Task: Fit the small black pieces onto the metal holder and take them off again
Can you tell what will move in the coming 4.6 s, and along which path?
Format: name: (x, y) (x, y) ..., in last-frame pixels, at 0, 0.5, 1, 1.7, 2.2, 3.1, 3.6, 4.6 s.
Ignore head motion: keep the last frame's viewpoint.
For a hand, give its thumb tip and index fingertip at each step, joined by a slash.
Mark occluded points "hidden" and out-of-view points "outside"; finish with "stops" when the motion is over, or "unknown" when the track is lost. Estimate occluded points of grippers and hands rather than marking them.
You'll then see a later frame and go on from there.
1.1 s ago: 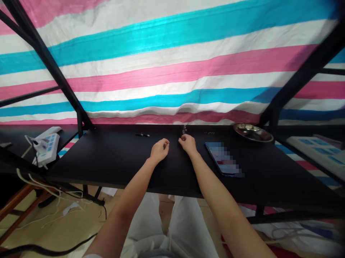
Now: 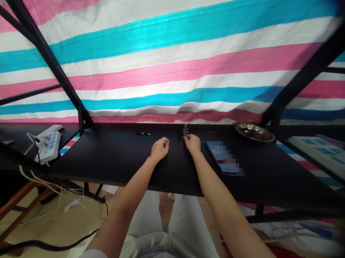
black pen body: (142, 133) (142, 133) (142, 133) (147, 134) (165, 139) (162, 139) (160, 139) (176, 141)
clear pen cap: (149, 134) (149, 134) (149, 134) (152, 134) (171, 139) (169, 139) (168, 141) (186, 140)
left hand: (167, 144)/(169, 143) (164, 143)/(165, 140) (137, 135)/(140, 131) (145, 135)/(148, 134) (165, 140)/(167, 138) (157, 137)/(159, 141) (162, 139)/(162, 138) (178, 143)/(177, 142)
right hand: (184, 137)/(185, 138) (186, 138)/(188, 138) (178, 139)/(179, 143) (174, 139)/(174, 141) (172, 138)/(171, 143) (171, 139)/(170, 142) (169, 142)/(166, 141) (185, 140)/(186, 141)

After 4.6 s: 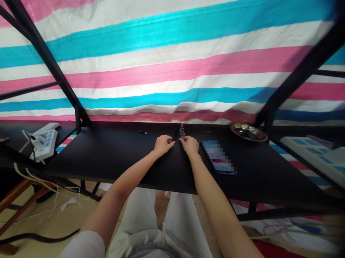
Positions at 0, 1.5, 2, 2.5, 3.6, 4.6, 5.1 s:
black pen body: (142, 132) (141, 133) (158, 133) (160, 138) (156, 141) stops
clear pen cap: (146, 133) (144, 135) (163, 133) (165, 139) (161, 142) (161, 144) (165, 144)
left hand: (174, 142)/(173, 142) (140, 134)/(142, 132) (156, 134)/(158, 133) (160, 140)/(162, 139) (156, 134)/(153, 137) (162, 143)/(161, 141) (159, 139)/(157, 139)
right hand: (181, 139)/(181, 140) (171, 141)/(177, 148) (168, 138)/(167, 138) (167, 137)/(167, 144) (163, 141)/(162, 144) (163, 147)/(162, 147) (170, 150)/(170, 150)

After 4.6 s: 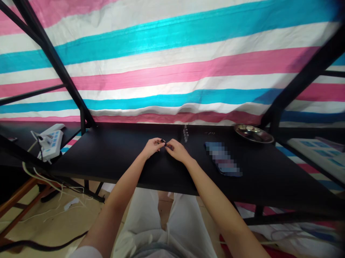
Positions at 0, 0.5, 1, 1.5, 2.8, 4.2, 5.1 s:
black pen body: (162, 141) (163, 140) (171, 143) (180, 142) hidden (178, 139) (177, 136)
clear pen cap: (166, 145) (170, 145) (188, 143) (187, 143) (188, 144) (183, 143) (181, 140)
left hand: (167, 144)/(165, 142) (163, 140)/(161, 139) (174, 145)/(173, 143) (182, 142)/(181, 141) (181, 143)/(184, 137) (180, 136)/(182, 134) (177, 135)/(178, 134)
right hand: (167, 148)/(166, 148) (175, 151)/(174, 151) (187, 145)/(186, 145) (186, 145)/(187, 145) (186, 146)/(188, 144) (181, 146)/(180, 146) (179, 141)/(180, 141)

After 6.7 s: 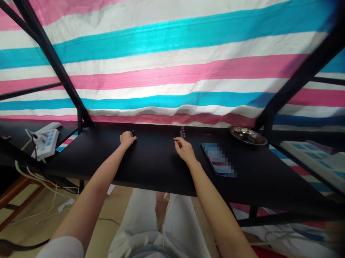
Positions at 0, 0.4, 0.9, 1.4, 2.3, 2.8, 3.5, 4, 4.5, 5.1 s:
black pen body: hidden hidden hidden hidden (158, 137) (157, 138) (160, 142) (151, 133) (135, 133) (134, 134)
clear pen cap: hidden (184, 141) (184, 142) (184, 142) (166, 139) (165, 142) (165, 144) (153, 138) (135, 138) (135, 138)
left hand: (135, 138)/(133, 138) (132, 138)/(131, 139) (149, 142)/(148, 143) (175, 143)/(180, 137) (156, 138)/(156, 138) (158, 139)/(160, 138) (160, 143)/(161, 142) (150, 133)/(152, 133) (134, 132)/(135, 131) (134, 132)/(134, 131)
right hand: (176, 143)/(173, 140) (189, 140)/(188, 137) (183, 144)/(185, 143) (183, 143)/(183, 142) (168, 142)/(168, 143) (166, 146)/(167, 146) (167, 146)/(167, 147) (161, 145)/(161, 141) stops

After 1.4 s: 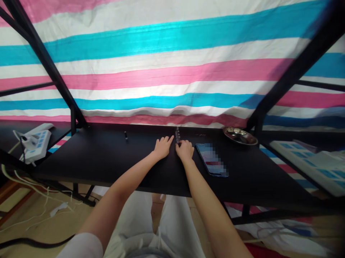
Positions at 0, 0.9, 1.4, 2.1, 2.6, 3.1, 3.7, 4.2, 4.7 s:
black pen body: hidden (153, 138) (151, 139) (154, 143) (146, 135) (130, 134) stops
clear pen cap: (178, 143) (161, 140) (160, 143) (160, 145) (148, 139) (130, 139) stops
left hand: (170, 144)/(174, 138) (151, 139)/(150, 139) (153, 141)/(154, 139) (155, 145)/(156, 144) (145, 134)/(146, 134) (129, 133)/(130, 132) (129, 133)/(129, 132) (129, 134)/(129, 132) (156, 142)/(162, 133)
right hand: (177, 144)/(178, 143) (163, 143)/(163, 144) (161, 147)/(162, 147) (162, 147)/(162, 148) (156, 146)/(156, 142) (158, 146)/(157, 143) (159, 146)/(157, 144) (164, 141)/(163, 139) (182, 140)/(184, 137)

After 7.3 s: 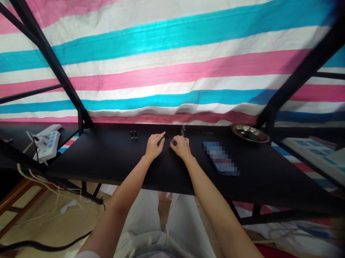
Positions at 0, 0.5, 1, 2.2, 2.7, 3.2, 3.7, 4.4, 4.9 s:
black pen body: (162, 138) (163, 140) (163, 142) (155, 133) (140, 132) stops
clear pen cap: (171, 140) (171, 141) (169, 143) (160, 136) (140, 136) stops
left hand: (163, 139)/(166, 133) (165, 141)/(167, 138) (166, 143)/(166, 141) (153, 132)/(153, 132) (140, 127)/(141, 129) (142, 128)/(142, 131) (140, 129)/(142, 131) (164, 138)/(170, 129) (176, 138)/(181, 129)
right hand: (172, 142)/(172, 144) (171, 143)/(172, 144) (170, 143)/(169, 144) (168, 143)/(166, 141) (168, 144)/(166, 143) (168, 144)/(167, 143) (168, 143)/(167, 142) (179, 142)/(178, 139) (180, 142)/(180, 136)

